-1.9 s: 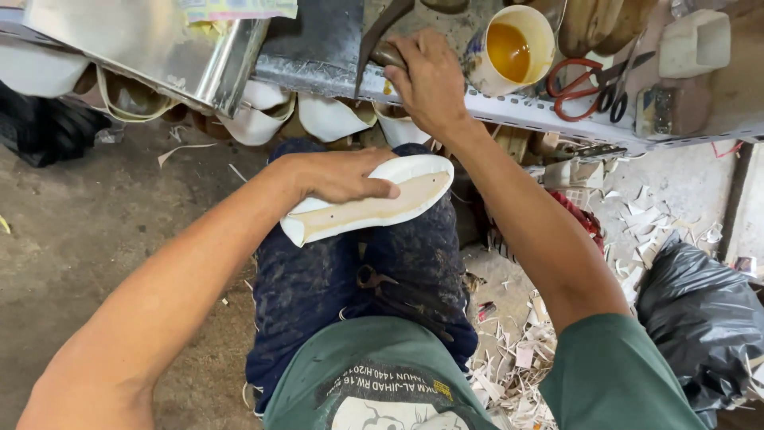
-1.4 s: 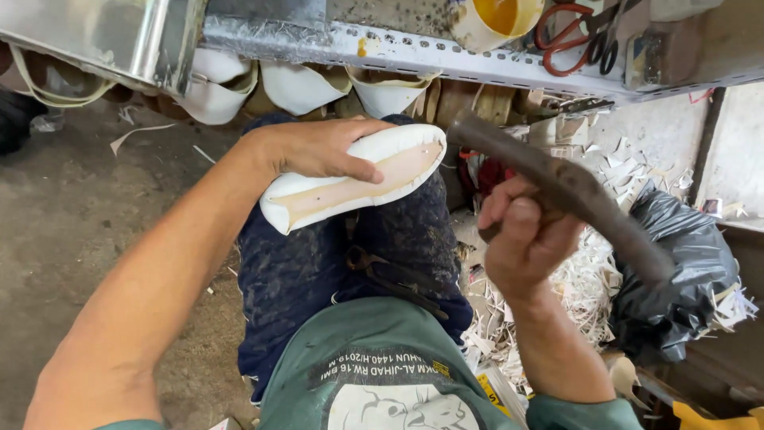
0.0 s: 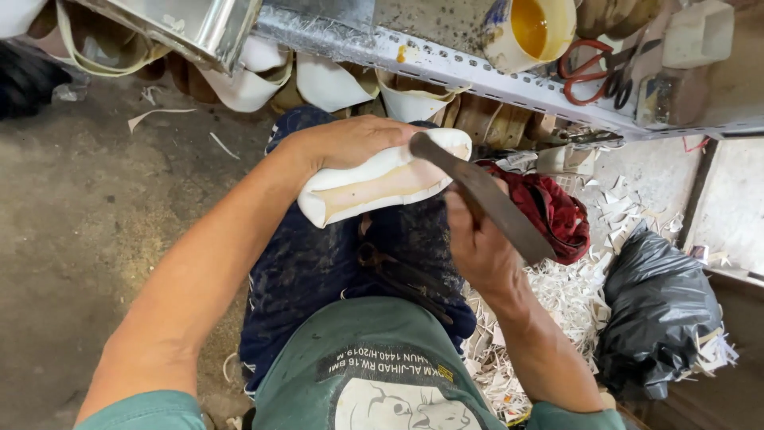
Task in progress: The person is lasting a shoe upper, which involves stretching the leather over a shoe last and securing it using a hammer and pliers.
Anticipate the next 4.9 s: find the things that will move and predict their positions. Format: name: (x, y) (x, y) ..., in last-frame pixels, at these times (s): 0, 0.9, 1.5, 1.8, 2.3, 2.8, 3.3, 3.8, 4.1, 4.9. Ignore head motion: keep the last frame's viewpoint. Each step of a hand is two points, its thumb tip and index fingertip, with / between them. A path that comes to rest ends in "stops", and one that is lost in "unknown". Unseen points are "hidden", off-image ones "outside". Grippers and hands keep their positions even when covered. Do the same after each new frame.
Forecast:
white leather shoe on a last: (382, 179) (391, 174) (401, 172) (398, 171) (388, 183) (397, 211) (395, 202) (400, 204) (409, 197) (407, 198)
cobbler's hammer with wooden handle: (480, 203) (429, 206) (407, 218) (438, 196) (535, 182) (562, 225) (496, 192) (462, 155) (495, 204) (541, 242)
left hand: (402, 126)/(423, 130) (412, 125)/(427, 128) (421, 124)/(432, 130) (419, 124)/(430, 131) (409, 154)/(432, 145) (406, 251)/(405, 209) (416, 231)/(403, 204) (425, 231)/(410, 205) (429, 225)/(410, 195) (425, 215)/(402, 186)
right hand: (430, 194)/(439, 188) (408, 199)/(419, 191) (398, 210)/(407, 210) (413, 203)/(425, 201) (503, 178)/(488, 206) (535, 216)/(523, 226) (465, 193)/(481, 172) (446, 170)/(458, 177) (473, 210)/(480, 201) (505, 234)/(494, 237)

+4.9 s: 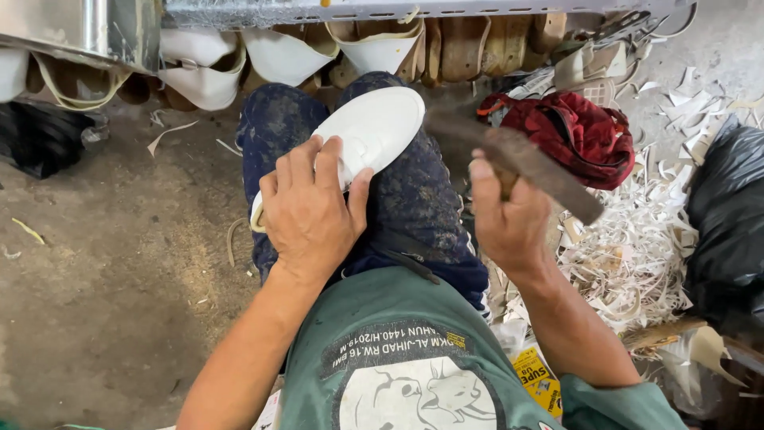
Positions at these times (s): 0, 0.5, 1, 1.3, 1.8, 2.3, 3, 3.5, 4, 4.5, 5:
white leather shoe on a last: (343, 155) (337, 159) (348, 180) (352, 182) (347, 154) (351, 148) (342, 162) (247, 193) (276, 182) (306, 169) (348, 192)
cobbler's hammer with wooden handle: (511, 167) (468, 131) (434, 23) (408, 15) (441, 91) (501, 86) outside outside stops
dark metal lasting pliers: (403, 259) (403, 259) (403, 259) (403, 259) (403, 259) (403, 259) (403, 259) (403, 259) (405, 254) (469, 217) (482, 200)
left hand: (366, 168)/(335, 143) (375, 183)/(345, 157) (367, 216)/(375, 197) (374, 216)/(379, 202) (374, 174)/(347, 154) (373, 165)/(343, 146) (361, 201)/(355, 179) (174, 182)/(208, 120) (184, 184)/(248, 115) (221, 163)/(289, 105) (354, 200)/(300, 141)
right hand: (471, 168)/(464, 175) (437, 139)/(458, 148) (418, 59)/(413, 61) (391, 53)/(437, 64) (425, 114)/(444, 113) (481, 95)/(491, 120) (341, 15)/outside (383, 215)/(400, 206) (432, 255)/(417, 226) (468, 222)/(444, 215) (467, 212)/(451, 226)

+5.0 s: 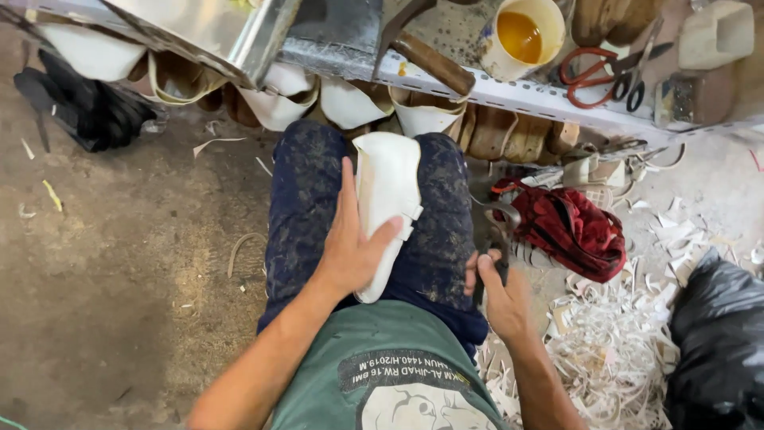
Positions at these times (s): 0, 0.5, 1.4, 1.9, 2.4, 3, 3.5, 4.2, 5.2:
white leather shoe on a last: (386, 213) (408, 224) (399, 219) (403, 217) (414, 219) (406, 222) (409, 221) (414, 220) (414, 228)
dark metal lasting pliers: (498, 248) (473, 232) (459, 236) (473, 222) (473, 230) (469, 240) (463, 255) (466, 263) (460, 264)
left hand: (391, 219)/(356, 161) (416, 211)/(420, 164) (414, 195)/(411, 154) (419, 209)/(416, 160) (422, 207)/(423, 168) (425, 211)/(430, 180) (427, 213)/(435, 179) (433, 214)/(441, 191) (436, 216)/(443, 189)
right hand: (482, 257)/(464, 267) (488, 258)/(485, 217) (464, 251)/(467, 266) (478, 233)/(479, 256) (528, 232)/(503, 219) (479, 256)/(479, 237) (486, 275)/(480, 258) (481, 289)/(478, 263) (475, 279)/(468, 263)

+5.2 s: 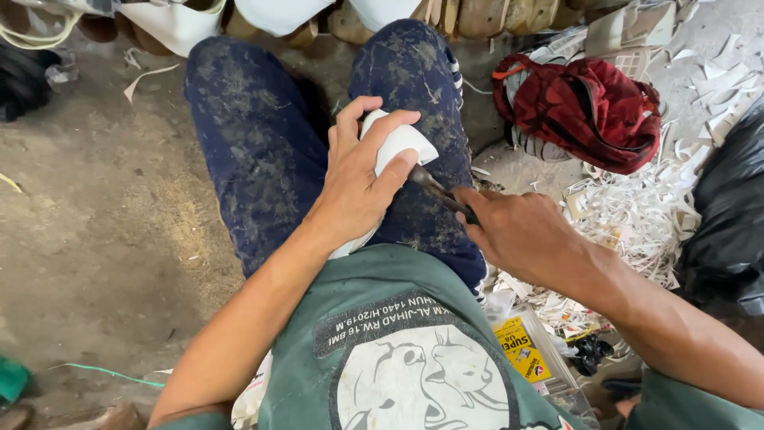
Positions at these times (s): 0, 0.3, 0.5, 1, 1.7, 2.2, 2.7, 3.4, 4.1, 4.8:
white leather shoe on a last: (384, 177) (382, 172) (383, 175) (375, 174) (376, 178) (373, 180) (376, 161) (374, 166) (365, 185) (361, 185)
cobbler's hammer with wooden handle: outside outside outside outside outside outside outside (464, 111) (465, 182) (462, 202)
dark metal lasting pliers: (451, 199) (459, 184) (453, 194) (435, 205) (441, 198) (421, 255) (386, 280) stops
left hand: (409, 158)/(415, 116) (404, 153)/(409, 111) (402, 157)/(408, 115) (391, 150)/(400, 109) (394, 156)/(403, 117) (405, 157)/(402, 118) (407, 146)/(348, 80) (410, 146)/(315, 69) (391, 136)/(375, 90) (392, 135)/(373, 91)
right hand: (470, 219)/(461, 196) (460, 195)/(459, 196) (447, 208)/(460, 240) (440, 221)/(434, 208) (448, 217)/(448, 217) (429, 279)/(414, 239) outside (422, 131)/(452, 150) (441, 175)/(434, 183) (407, 176)/(409, 158)

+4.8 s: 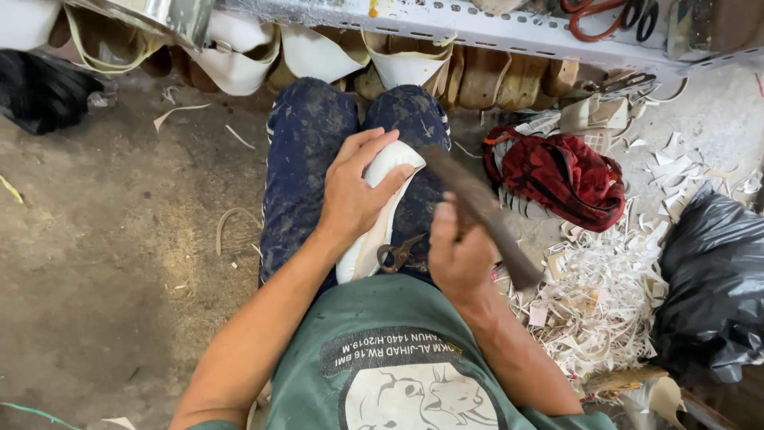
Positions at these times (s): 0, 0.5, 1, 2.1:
white leather shoe on a last: (377, 210) (373, 214) (369, 213) outside
cobbler's hammer with wooden handle: (472, 215) (464, 193) (410, 251) (413, 234)
left hand: (408, 170)/(396, 134) (406, 170)/(393, 133) (399, 162)/(392, 131) outside
right hand: (421, 201)/(422, 188) (448, 196)/(436, 195) (399, 268)/(423, 256) (413, 237)/(420, 233)

